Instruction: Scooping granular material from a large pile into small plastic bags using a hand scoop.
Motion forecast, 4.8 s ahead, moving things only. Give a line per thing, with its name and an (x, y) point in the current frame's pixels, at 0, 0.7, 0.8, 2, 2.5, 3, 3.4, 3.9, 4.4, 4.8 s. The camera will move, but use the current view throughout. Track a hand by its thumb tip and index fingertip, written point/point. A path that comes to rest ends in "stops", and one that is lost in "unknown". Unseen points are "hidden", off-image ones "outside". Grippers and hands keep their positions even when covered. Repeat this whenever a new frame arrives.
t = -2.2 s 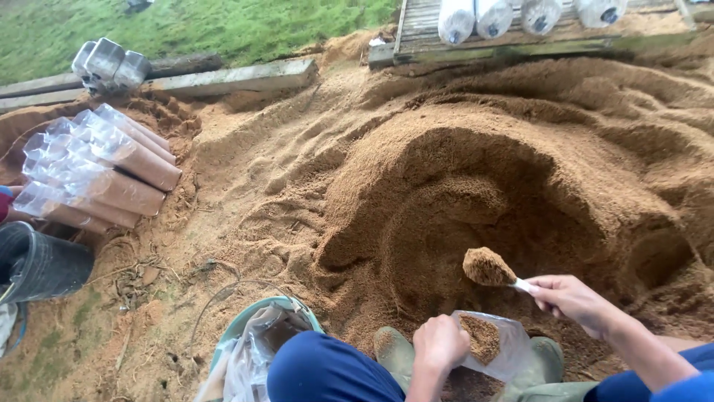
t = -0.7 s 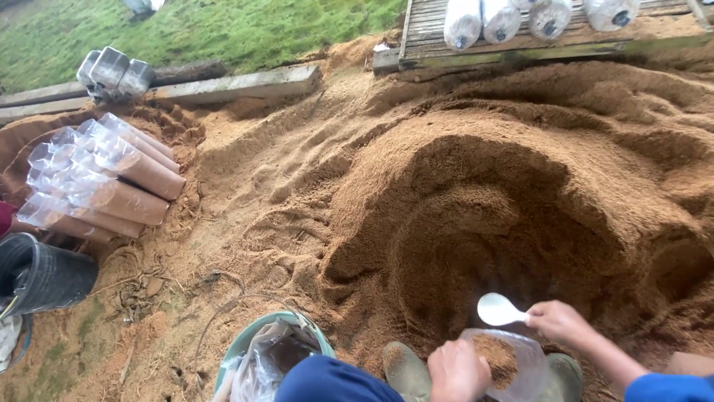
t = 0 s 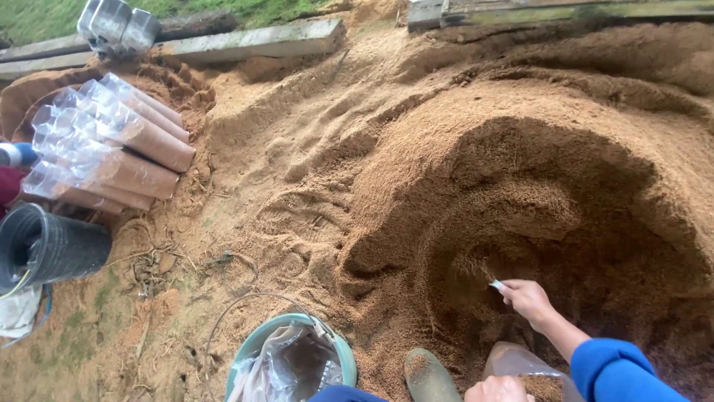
white plastic scoop: (486, 278) (553, 328) (564, 344) (515, 389) (527, 377) (518, 389) (532, 384) (515, 369) (520, 377) (508, 376)
clear plastic bag of sawdust: (529, 375) outside outside (535, 398) outside outside outside outside outside (534, 398)
left hand: (502, 390)/(496, 395) outside outside outside/(486, 401) outside/(489, 399) outside outside outside outside outside
right hand: (500, 288)/(498, 287) (604, 361)/(586, 352) (618, 380)/(598, 368) (522, 401)/outside (546, 396)/outside outside outside (544, 391)/(541, 396) (549, 400)/outside (521, 395)/(525, 398)

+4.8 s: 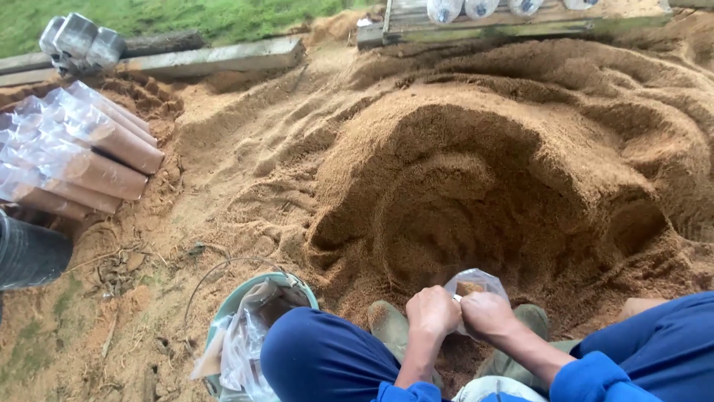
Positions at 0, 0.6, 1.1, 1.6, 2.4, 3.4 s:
white plastic scoop: (460, 297) (477, 286) (470, 286) (464, 299) (484, 277) (484, 292)
left hand: (448, 306)/(441, 313) (446, 304)/(441, 315) (455, 297)/(442, 313) (459, 302)/(445, 307) (453, 303)/(442, 307) (464, 298)/(441, 312)
right hand: (470, 309)/(473, 312) (491, 302)/(492, 305) (491, 302)/(492, 306) (478, 308)/(481, 314) (496, 297)/(501, 307) (506, 302)/(513, 316)

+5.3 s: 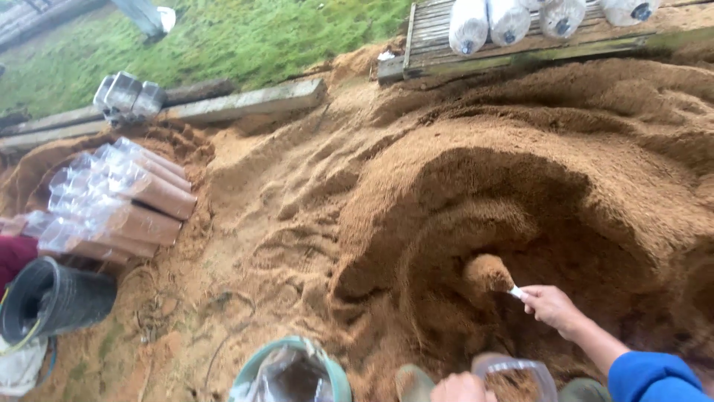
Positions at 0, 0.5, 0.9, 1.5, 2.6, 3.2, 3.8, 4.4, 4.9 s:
white plastic scoop: (498, 279) (535, 310) (541, 383) (518, 387) (505, 377) (513, 365) (533, 399) (513, 313) (476, 288)
clear plastic bag of sawdust: (513, 381) outside outside outside outside outside outside outside (504, 400)
left hand: (482, 391)/(471, 401) outside outside outside outside outside outside (478, 400)/outside unknown
right hand: (526, 297)/(515, 296) (582, 337)/(563, 330) outside outside (528, 398)/outside (533, 387)/(537, 392) outside (541, 324)/(535, 329) (488, 294)/(483, 297)

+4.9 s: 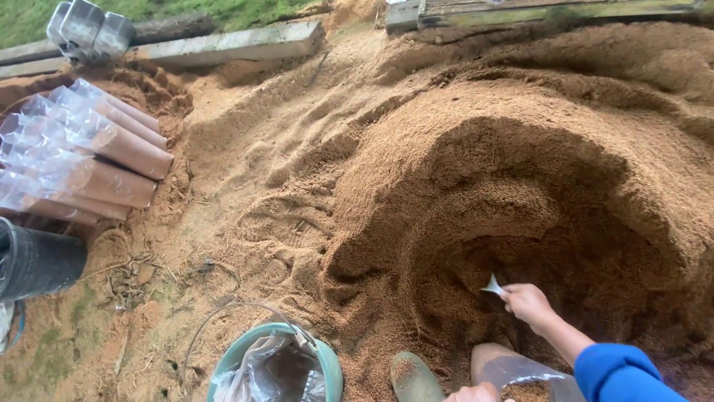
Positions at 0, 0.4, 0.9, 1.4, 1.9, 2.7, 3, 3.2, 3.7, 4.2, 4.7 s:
white plastic scoop: (492, 286) (472, 270) (517, 294) (554, 379) outside outside outside (512, 382) (521, 397) outside outside
right hand: (506, 294)/(499, 295) (493, 284)/(493, 283) (558, 323)/(547, 317) outside outside outside outside outside outside outside outside

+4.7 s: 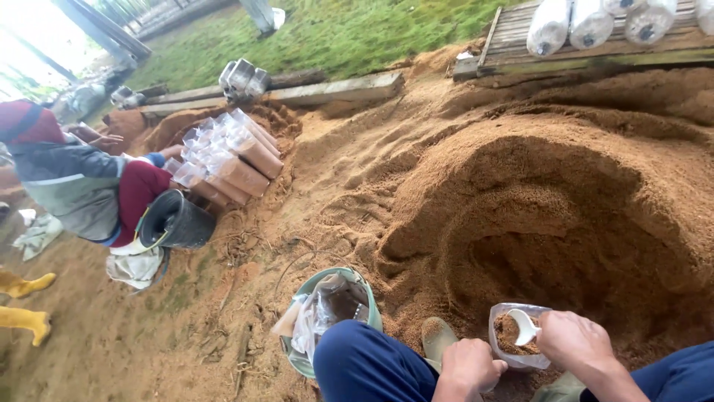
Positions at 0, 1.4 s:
white plastic scoop: (522, 327) (532, 315)
right hand: (555, 335)/(551, 347) (573, 317)/(582, 334)

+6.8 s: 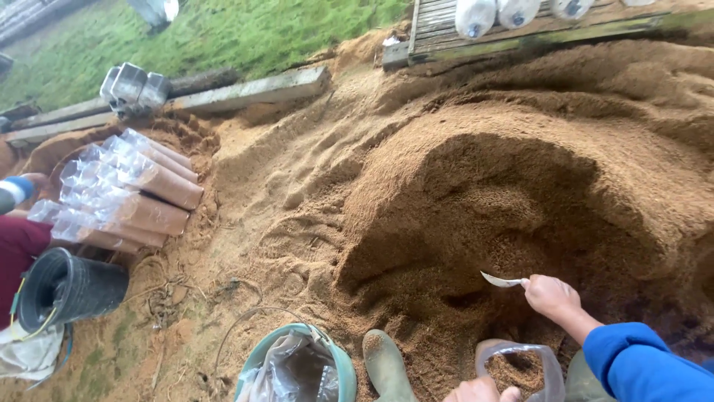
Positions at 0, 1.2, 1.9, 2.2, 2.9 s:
white plastic scoop: (502, 280) (509, 252) (542, 288) (542, 347) (508, 357)
left hand: (514, 384)/(487, 401) (485, 359)/(487, 356) (476, 390)/(475, 357) (477, 393)/(473, 341) (481, 394)/(478, 354)
right hand: (527, 282)/(536, 295) (529, 268)/(527, 272) (597, 312)/(580, 312) (604, 371)/(588, 376) (540, 370)/(547, 380)

